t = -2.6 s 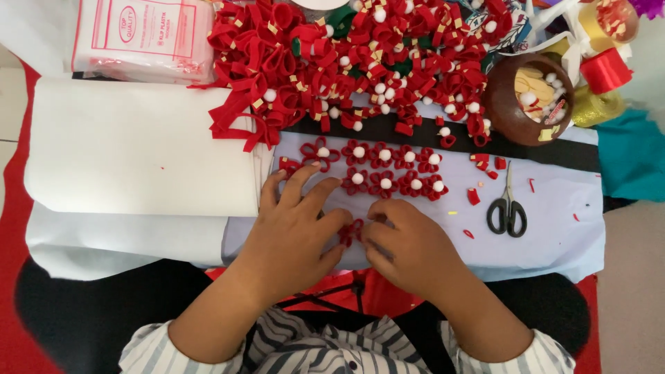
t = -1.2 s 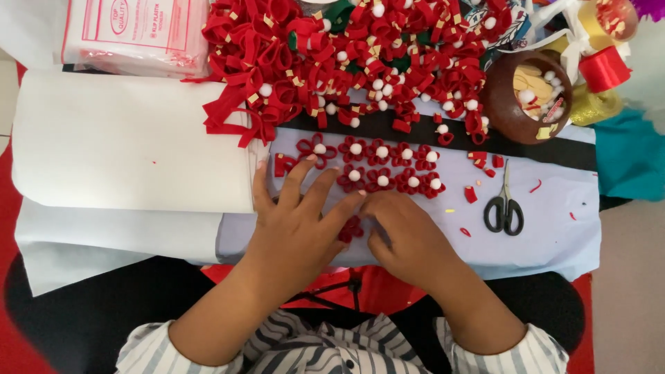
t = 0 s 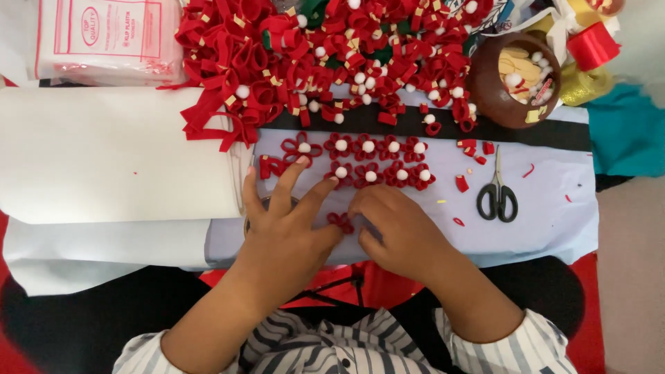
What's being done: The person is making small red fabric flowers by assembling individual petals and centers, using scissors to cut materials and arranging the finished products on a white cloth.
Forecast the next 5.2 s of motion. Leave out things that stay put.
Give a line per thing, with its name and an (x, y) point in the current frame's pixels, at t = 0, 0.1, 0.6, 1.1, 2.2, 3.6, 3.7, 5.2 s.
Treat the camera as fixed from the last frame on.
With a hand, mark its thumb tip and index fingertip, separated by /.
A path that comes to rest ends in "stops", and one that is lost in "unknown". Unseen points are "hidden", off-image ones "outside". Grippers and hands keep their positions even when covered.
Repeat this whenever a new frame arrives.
left hand: (334, 239)/(329, 236) (333, 237)/(328, 235) (335, 233)/(328, 228) (335, 231)/(329, 223) (334, 237)/(322, 215) (323, 227)/(318, 213) (317, 237)/(322, 207) (373, 343)/(360, 327)
right hand: (365, 234)/(354, 216) (365, 234)/(355, 216) (363, 236)/(353, 213) (364, 237)/(352, 218) (357, 243)/(349, 220) (364, 235)/(349, 212) (376, 236)/(358, 209) (381, 307)/(379, 298)

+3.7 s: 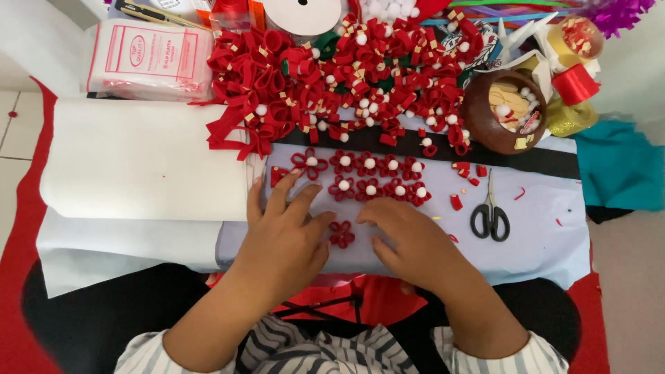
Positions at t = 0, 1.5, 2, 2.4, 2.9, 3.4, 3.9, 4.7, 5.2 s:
black-handled scissors: (489, 215) (489, 215) (489, 215) (489, 215) (489, 215) (486, 221) (477, 273) (394, 314) (397, 315)
yellow tape roll: hidden (345, 299) (360, 301) (361, 328) (359, 340) (350, 345) (336, 335) (348, 339) (350, 339)
left hand: (323, 244)/(328, 216) (370, 343)/(359, 327) (364, 342)/(361, 344) (371, 357)/(361, 289) (368, 348)/(374, 312) (361, 348)/(365, 309) (347, 334)/(349, 291) (361, 343)/(361, 300) (361, 347)/(364, 302)
right hand: (377, 246)/(362, 220) (380, 314)/(379, 306) (388, 321)/(389, 316) (383, 315)/(384, 311) (381, 320)/(383, 309) (484, 244)/(500, 222) (478, 293)/(472, 260) (411, 341)/(387, 311) (408, 343)/(385, 310)

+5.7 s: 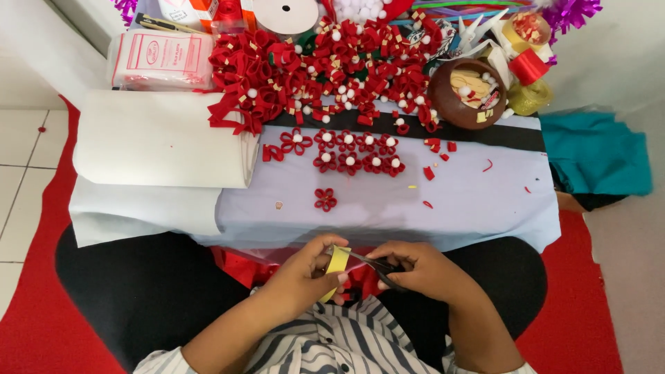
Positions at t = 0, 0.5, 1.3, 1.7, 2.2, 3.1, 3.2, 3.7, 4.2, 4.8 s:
black-handled scissors: (380, 267) (380, 266) (379, 268) (381, 268) (379, 267) (381, 254) (389, 246) (385, 246) (375, 256) (474, 196)
yellow tape roll: (334, 272) (333, 261) (336, 262) (336, 260) (338, 262) (333, 260) (327, 260) (272, 187) stops
small piece of yellow tape: hidden hidden hidden hidden hidden (356, 235) (366, 222) (365, 218) (349, 239) (353, 167)
left hand: (340, 279)/(347, 245) (339, 278)/(344, 232) (341, 281)/(348, 234) (341, 279)/(348, 233) (342, 283)/(351, 236) (338, 280)/(347, 231) (331, 279)/(338, 226) (297, 211)/(307, 179) (341, 238)/(341, 229) (334, 169)/(344, 172)
right hand: (387, 284)/(369, 259) (391, 280)/(370, 258) (392, 283)/(367, 261) (386, 293)/(370, 262) (387, 290)/(369, 261) (388, 272)/(375, 248) (390, 264)/(382, 238) (385, 258)/(381, 232) (381, 272)/(367, 244) (465, 206)/(477, 189)

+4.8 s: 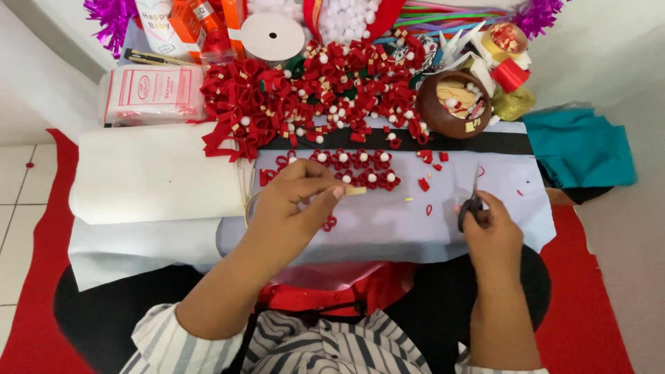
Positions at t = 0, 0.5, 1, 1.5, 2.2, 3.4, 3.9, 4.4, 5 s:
small piece of yellow tape: (354, 191) (351, 171) (359, 177) (362, 198) (352, 191) stops
left hand: (336, 194)/(346, 196) (330, 188)/(346, 170) (340, 195)/(354, 173) (344, 192)/(352, 184) (344, 192)/(345, 186) (340, 194)/(342, 192) stops
right hand: (463, 215)/(474, 197) (433, 166)/(432, 154) (367, 177)/(365, 175) (369, 195)/(367, 195) (361, 200)/(356, 196) (355, 199)/(352, 193) stops

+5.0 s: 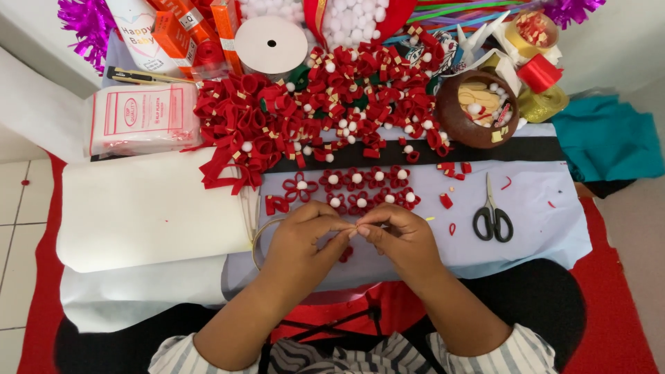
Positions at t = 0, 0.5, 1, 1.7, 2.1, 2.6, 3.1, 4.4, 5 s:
small piece of yellow tape: (354, 228) (357, 226) (356, 227) (333, 205) (329, 195) (331, 195) (331, 194) (328, 197) (348, 210)
left hand: (349, 231)/(353, 230) (351, 233)/(355, 226) (348, 231)/(352, 228) (327, 211)/(332, 204) (320, 204)/(326, 197) (321, 205)/(328, 198) (322, 202)/(329, 195) (319, 205)/(326, 195) (333, 218)/(347, 211)
right hand: (360, 228)/(359, 223) (361, 225)/(361, 218) (370, 229)/(371, 221) (488, 138)/(489, 131) (513, 100)/(512, 85) (510, 99)/(511, 95) (511, 104)/(512, 95) (511, 95)/(513, 95) (390, 206)/(402, 171)

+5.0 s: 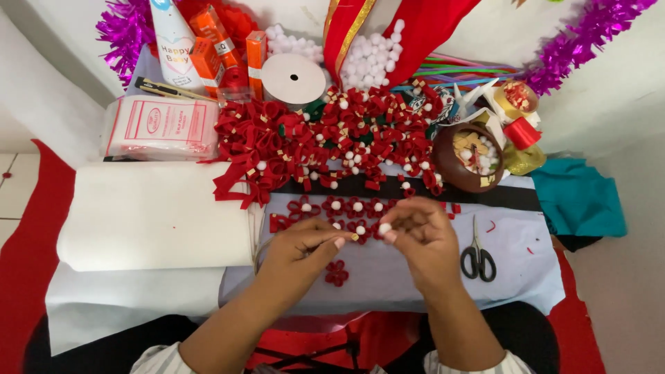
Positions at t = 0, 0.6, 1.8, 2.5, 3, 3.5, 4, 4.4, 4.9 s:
white pom-pom: (386, 230) (359, 245) (355, 247) (358, 255) (352, 251) (354, 237) (376, 248) stops
left hand: (339, 243)/(352, 238) (342, 247)/(346, 246) (350, 253)/(352, 247) (355, 262)/(356, 263) (346, 253)/(349, 250) (335, 238)/(346, 237) (353, 265)/(368, 248) (358, 266)/(369, 245) (360, 264)/(373, 242)
right hand: (390, 237)/(403, 206) (364, 255)/(373, 229) (362, 249)/(355, 240) (365, 257)/(361, 253) (357, 251)/(354, 246) (369, 246)/(374, 231) (377, 256)/(374, 242) (376, 253)/(380, 241) (370, 253)/(380, 243)

